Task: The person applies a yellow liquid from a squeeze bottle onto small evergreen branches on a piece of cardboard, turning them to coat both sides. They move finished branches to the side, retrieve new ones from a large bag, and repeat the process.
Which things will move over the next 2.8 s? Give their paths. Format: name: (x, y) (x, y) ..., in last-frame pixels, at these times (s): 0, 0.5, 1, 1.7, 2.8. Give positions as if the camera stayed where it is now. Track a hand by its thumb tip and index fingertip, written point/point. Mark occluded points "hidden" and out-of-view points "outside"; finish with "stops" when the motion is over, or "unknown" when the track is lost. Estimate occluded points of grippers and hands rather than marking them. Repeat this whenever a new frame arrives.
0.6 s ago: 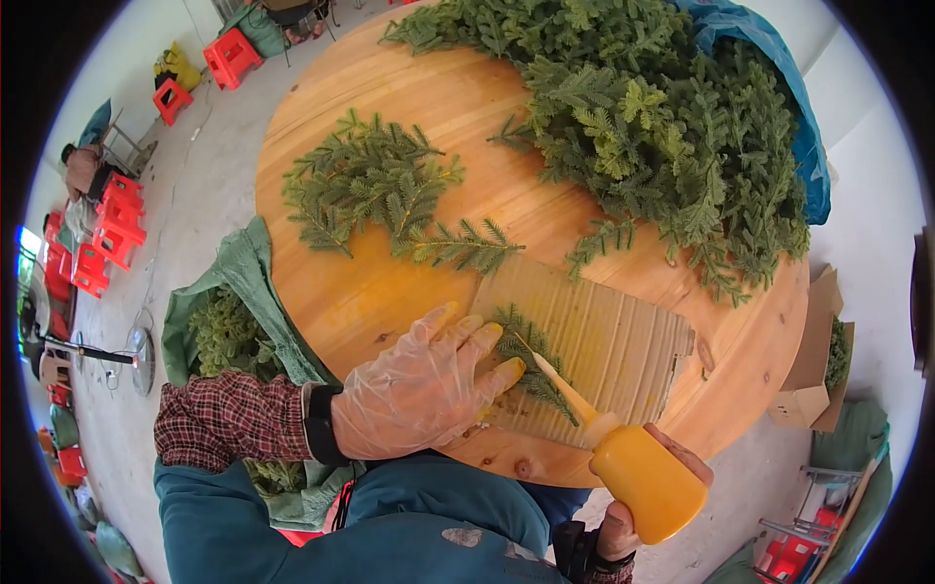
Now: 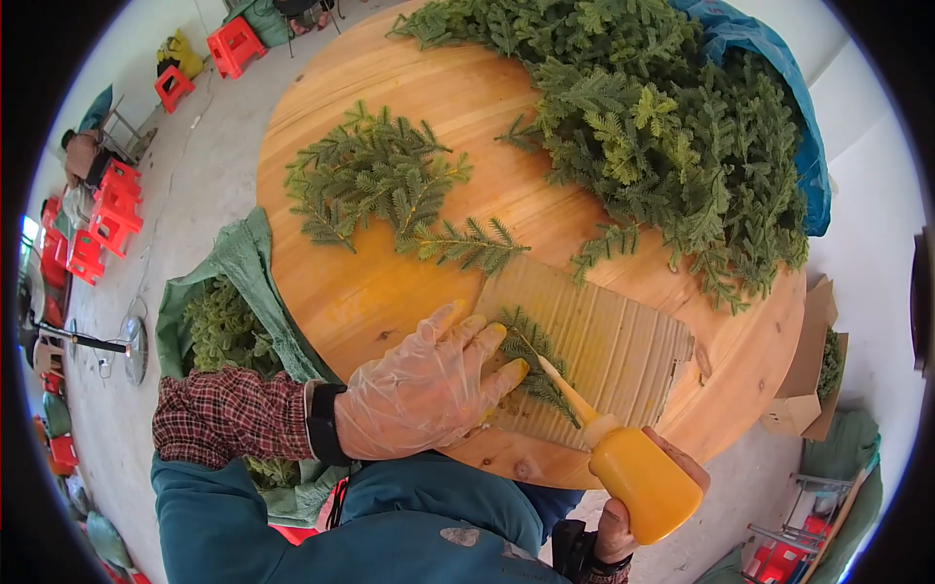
yellow squeeze bottle: (640, 477) (643, 479) (659, 505) (674, 534) (712, 509)
small evergreen sprig: (533, 361) (535, 362) (537, 359) (540, 366) (446, 183)
left hand: (478, 404)/(510, 365) (479, 403)/(510, 366) (479, 405)/(510, 368) (482, 409)/(511, 369) (409, 215)/(408, 164)
right hand: (600, 502)/(671, 451) (601, 506)/(674, 456) (626, 534)/(696, 467) (652, 550)/(695, 496) (700, 541)/(711, 491)

